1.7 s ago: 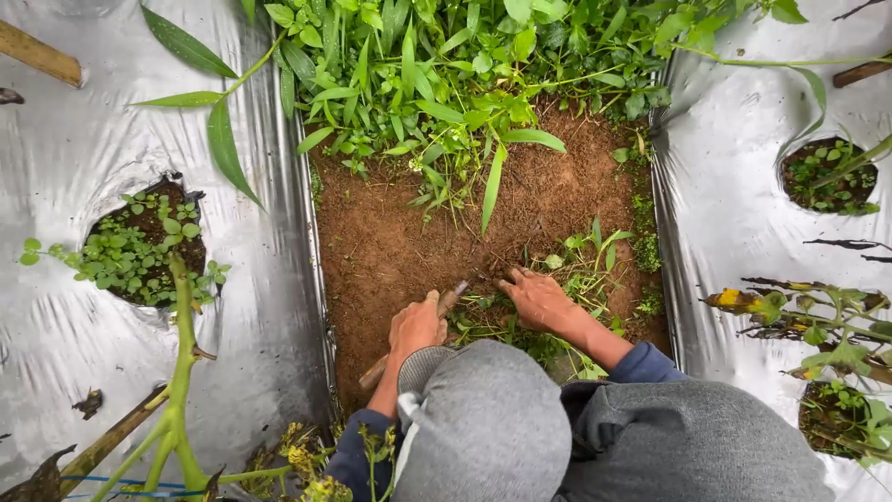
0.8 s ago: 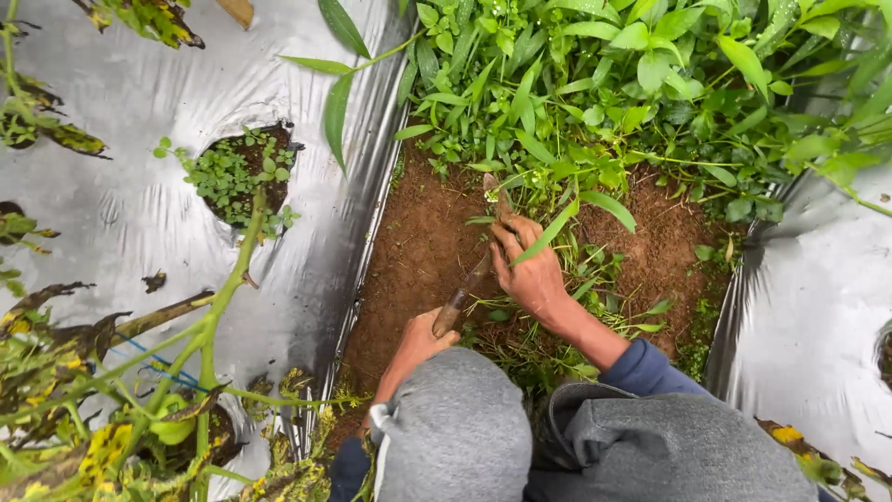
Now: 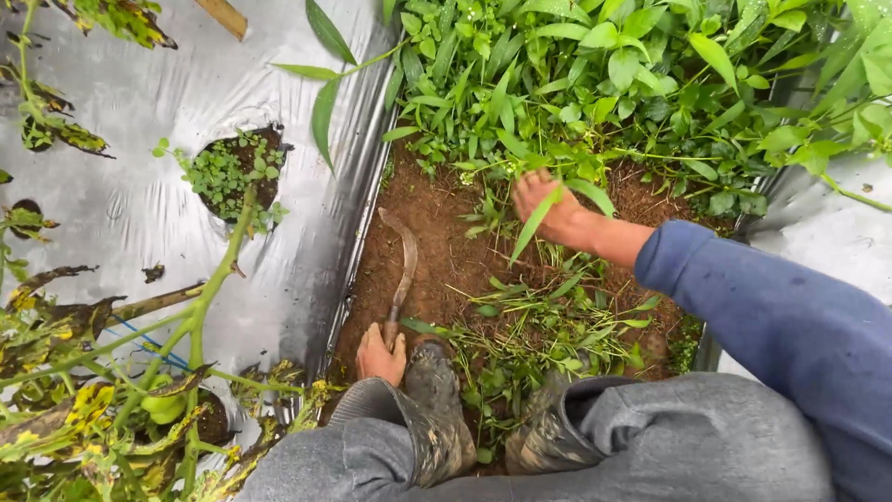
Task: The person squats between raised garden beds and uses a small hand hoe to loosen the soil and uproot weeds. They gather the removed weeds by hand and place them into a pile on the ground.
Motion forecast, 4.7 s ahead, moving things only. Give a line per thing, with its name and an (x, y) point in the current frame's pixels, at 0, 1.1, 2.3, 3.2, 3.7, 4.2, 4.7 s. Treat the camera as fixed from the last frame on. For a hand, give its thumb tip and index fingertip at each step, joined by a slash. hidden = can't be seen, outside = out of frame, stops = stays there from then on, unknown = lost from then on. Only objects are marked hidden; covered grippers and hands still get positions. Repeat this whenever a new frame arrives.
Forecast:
sickle-shaped hand hoe with wooden handle: (396, 307) (423, 287) (486, 285) (523, 246) (472, 295) (462, 289) (502, 173)
bunch of long leafy weeds: hidden hidden hidden hidden (605, 113) (571, 125) (664, 122)
left hand: (402, 336)/(375, 325) (420, 314)/(407, 305) (490, 310)/(473, 324) (517, 264)/(503, 280) (476, 311)/(465, 330) (470, 309)/(459, 322) (515, 199)/(503, 206)
right hand: (528, 211)/(532, 195) (555, 186)/(544, 166) (613, 202)/(617, 207) (595, 236)/(600, 242) (608, 225)/(601, 220) (577, 118)/(555, 99) (639, 116)/(636, 108)

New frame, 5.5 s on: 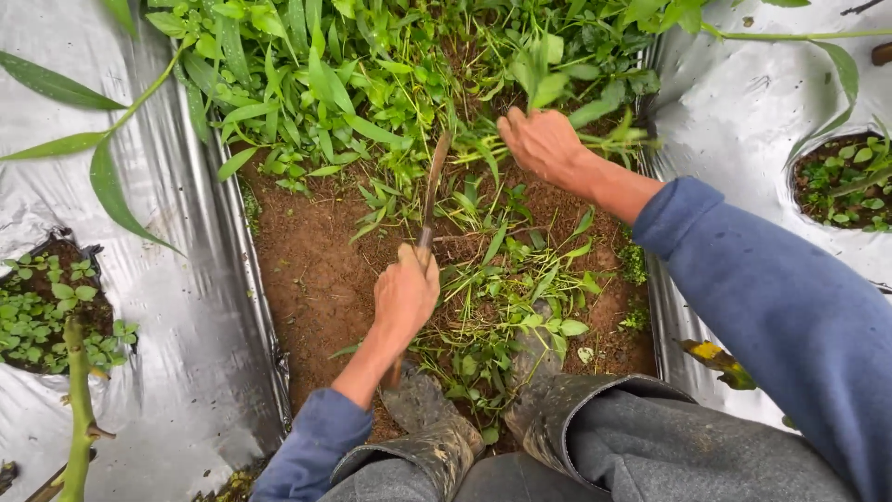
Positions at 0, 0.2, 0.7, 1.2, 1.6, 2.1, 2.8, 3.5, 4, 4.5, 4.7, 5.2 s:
sickle-shaped hand hoe with wooden handle: (425, 237) (410, 214) outside (519, 94) (522, 117) (531, 130) (509, 156) (482, 172) (469, 195) (394, 226) (402, 189) (360, 286)
bunch of long leafy weeds: (557, 119) (582, 132) (618, 121) (635, 91) (665, 85) (681, 105) (683, 139) (655, 154) (642, 166) (559, 193) (561, 195) (515, 275)
left hand: (431, 259)/(428, 268) (421, 239)/(417, 248) (491, 12)/(462, 15) (509, 136)/(501, 132) (518, 149)/(514, 149) (524, 165)/(521, 166) (495, 186)/(491, 190) (474, 207)/(466, 210) (456, 226)/(451, 234) (391, 269)/(377, 275) (389, 217)/(380, 227) (366, 313)/(354, 325)
right hand: (522, 134)/(517, 125) (558, 149)/(542, 139) (584, 117)/(589, 102) (601, 90)/(591, 76) (606, 86)/(631, 26) (623, 95)/(615, 54) (612, 121)/(614, 94) (584, 144)/(590, 144) (567, 157)/(571, 151) (492, 185)/(492, 187) (503, 191)/(501, 189) (488, 287)/(477, 279)

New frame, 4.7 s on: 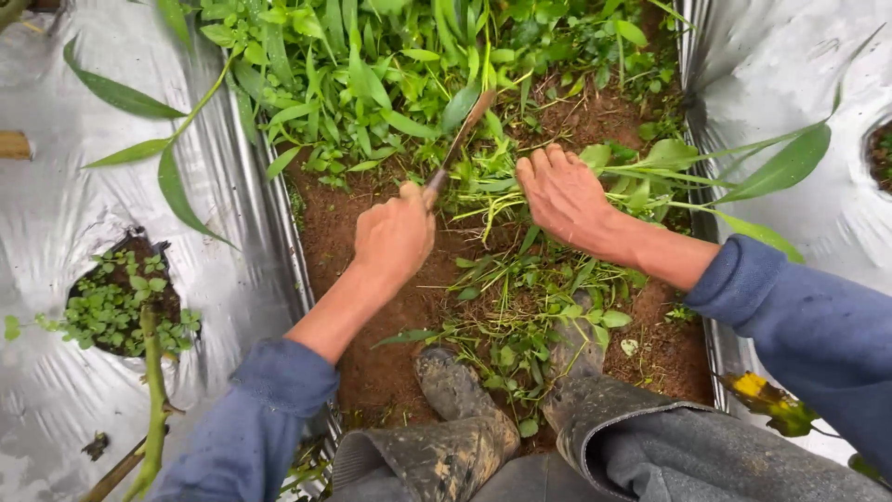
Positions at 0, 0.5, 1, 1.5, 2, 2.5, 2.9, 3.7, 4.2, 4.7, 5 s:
sickle-shaped hand hoe with wooden handle: (436, 183) (397, 278) (441, 231) (424, 233) (425, 233) (443, 223) (613, 124) (695, 289) (712, 320) (718, 353) (701, 367)
bunch of long leafy weeds: (599, 184) (552, 267) (534, 305) stops
left hand: (425, 210)/(416, 221) (403, 304)/(392, 316) (433, 250)/(424, 248) (412, 253)/(401, 258) (418, 256)/(405, 253) (447, 253)/(425, 259) (612, 168)/(596, 181) (706, 299)/(704, 311) (707, 310)/(694, 312) (730, 361)/(724, 369) (704, 385)/(710, 403)
right hand: (538, 182)/(536, 180) (524, 279)/(513, 271) (522, 290)/(517, 255) (668, 134)/(659, 112) (661, 111)/(647, 72) (540, 247)/(543, 236) (621, 192)/(632, 189) (705, 224)/(794, 169) (713, 245)/(748, 182) (790, 225)/(796, 196) (790, 224)/(795, 194)

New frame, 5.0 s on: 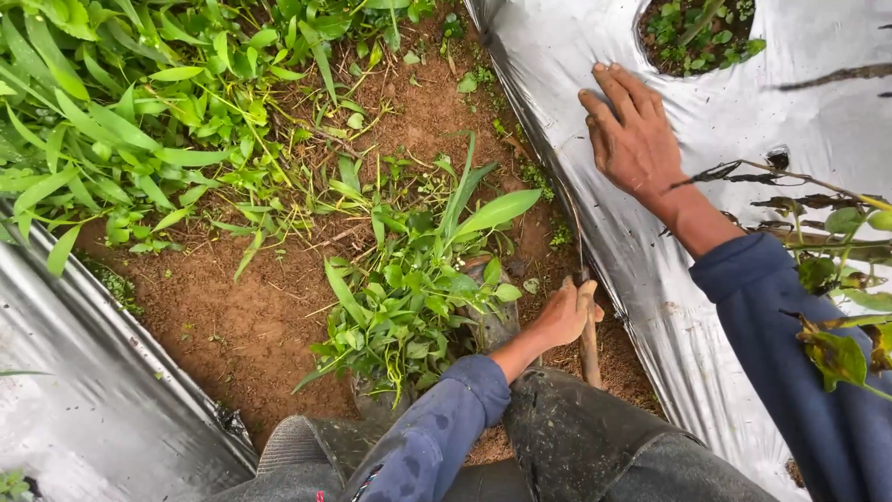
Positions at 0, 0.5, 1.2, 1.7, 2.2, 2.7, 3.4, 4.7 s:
sickle-shaped hand hoe with wooden handle: (583, 276) (591, 293) (601, 288) (593, 286) (556, 253) (446, 197) (369, 155) (187, 226)
left hand: (589, 291)/(600, 304) (598, 307)/(598, 321) (607, 294)/(606, 294) (602, 290)/(599, 306) (565, 264)/(572, 269) (455, 215)/(471, 217) (378, 148)/(398, 157) (195, 265)/(178, 258)
right hand: (591, 123)/(584, 94) (589, 119)/(584, 96) (587, 115)/(583, 92) (575, 145)/(569, 125) (538, 198)/(545, 181) (529, 213)/(534, 199) (507, 172)/(491, 143) (454, 154)/(445, 151)

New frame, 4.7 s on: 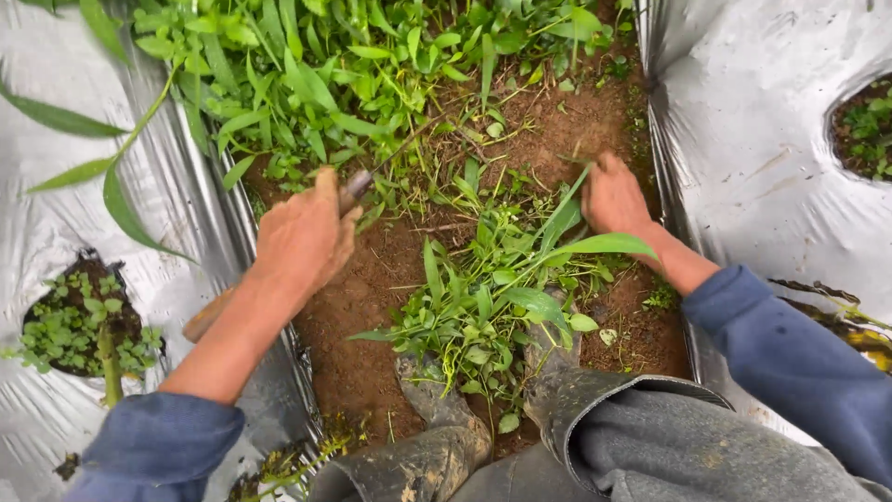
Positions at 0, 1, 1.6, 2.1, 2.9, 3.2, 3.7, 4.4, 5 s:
sickle-shaped hand hoe with wooden handle: (355, 185) (384, 238) (352, 229) (349, 219) (373, 224) (352, 230) (467, 219) (420, 253) (422, 273)
left hand: (352, 220)/(338, 209) (394, 266)/(375, 251) (367, 243)/(357, 244) (357, 236)/(346, 229) (372, 236)/(371, 254) (362, 243)/(363, 254) (461, 232)/(452, 229) (430, 266)/(411, 275) (427, 284)/(420, 293)
right hand: (585, 186)/(576, 180) (525, 306)/(552, 290) (422, 142)/(444, 149) (519, 241)/(519, 229) (526, 242)/(526, 233) (505, 224)/(511, 216) (485, 275)/(501, 242) (483, 274)/(498, 239) (478, 270)/(497, 239)

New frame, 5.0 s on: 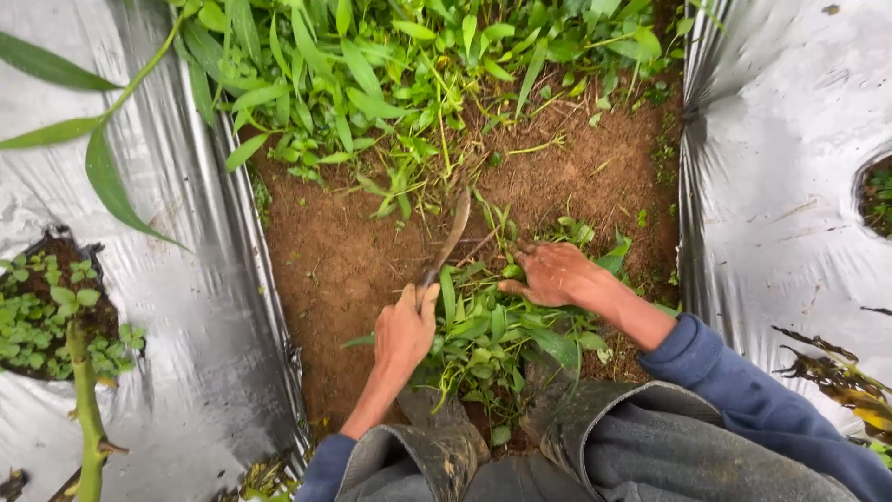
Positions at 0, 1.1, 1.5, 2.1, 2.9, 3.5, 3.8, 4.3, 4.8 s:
sickle-shaped hand hoe with wooden handle: (428, 278) (397, 291) (426, 236) (420, 279) (379, 294) (356, 286) (340, 206) (403, 278) (435, 281)
small clump of weeds with soil: hidden hidden hidden hidden hidden hidden (404, 138) (477, 200) (503, 209)
left hand: (435, 291)/(422, 297) (412, 303)/(397, 315) (432, 250)/(416, 255) (429, 295)/(415, 303) (375, 309)/(390, 342) (365, 306)/(352, 307) (342, 230)/(333, 238) (388, 293)/(398, 303) (426, 309)/(428, 306)
right hand: (495, 283)/(511, 250) (500, 284)/(514, 250) (499, 286)/(516, 251) (502, 287)/(515, 251) (521, 287)/(537, 273) (534, 288)/(546, 277) (513, 288)/(538, 272) (510, 286)/(539, 272) (501, 251)/(527, 238)

